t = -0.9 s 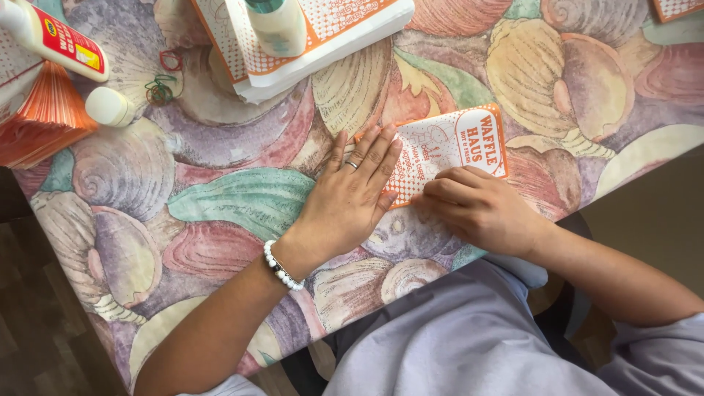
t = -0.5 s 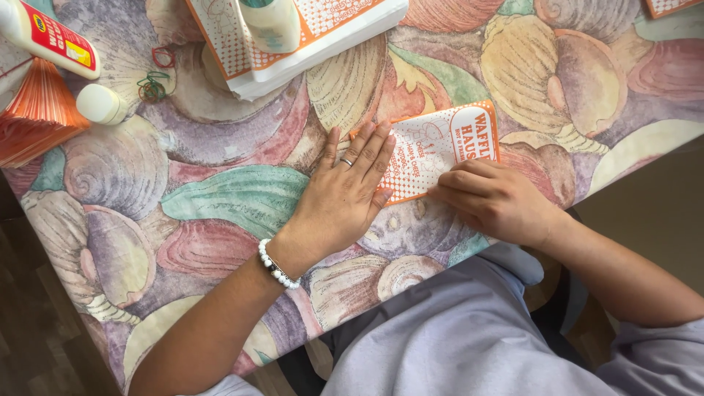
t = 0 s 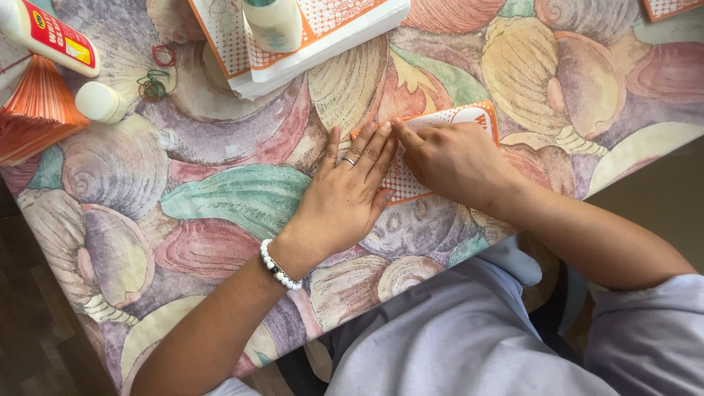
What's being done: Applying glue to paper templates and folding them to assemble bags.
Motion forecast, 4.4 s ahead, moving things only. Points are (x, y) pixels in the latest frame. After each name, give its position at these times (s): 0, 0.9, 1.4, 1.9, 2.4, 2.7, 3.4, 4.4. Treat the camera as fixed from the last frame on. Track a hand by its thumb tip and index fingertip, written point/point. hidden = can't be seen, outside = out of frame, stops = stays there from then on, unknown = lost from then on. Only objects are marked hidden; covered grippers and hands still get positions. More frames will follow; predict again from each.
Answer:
folded orange and white paper bag: (424, 152) (420, 146) (409, 146) (420, 153) (437, 56) (487, 25) outside outside
thin bunch of printed paper templates: (306, 13) (306, 13) (306, 13) (306, 13) (306, 13) (306, 13) outside outside
left hand: (395, 189)/(395, 140) (399, 197)/(385, 142) (393, 198)/(384, 140) (403, 148)/(392, 113) (438, 77)/(431, 86) (319, 96)/(297, 94) (233, 74)/(237, 79) (236, 57)/(228, 54)
right hand: (415, 146)/(393, 119) (457, 202)/(452, 192) (432, 150)/(403, 115) (511, 116)/(492, 95) (504, 117)/(485, 109) outside (250, 78)/(233, 60) (255, 54)/(262, 42)

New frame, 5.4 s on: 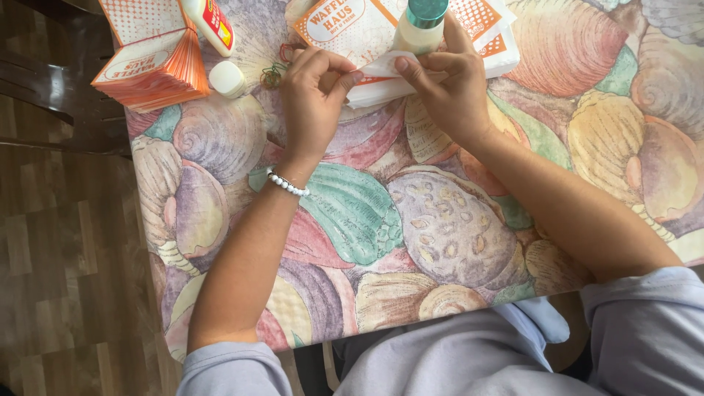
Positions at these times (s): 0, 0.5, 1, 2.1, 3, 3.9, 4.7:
thin bunch of printed paper templates: (387, 24) (390, 25) (389, 23) (653, 14) (603, 144) (600, 164) (608, 162)
small bottle with green cap: (420, 25) (420, 25) (420, 27) hidden (440, 43) stops
left hand: (363, 69)/(351, 71) (358, 72)/(352, 73) (360, 63)/(353, 59) outside (553, 128)/(539, 102) (510, 138)/(507, 141) (514, 141)/(516, 154)
right hand: (396, 58)/(412, 79) (399, 59)/(406, 61) (417, 20)/outside outside (658, 163)/(700, 116) (630, 189)/(662, 181) (626, 200)/(657, 192)

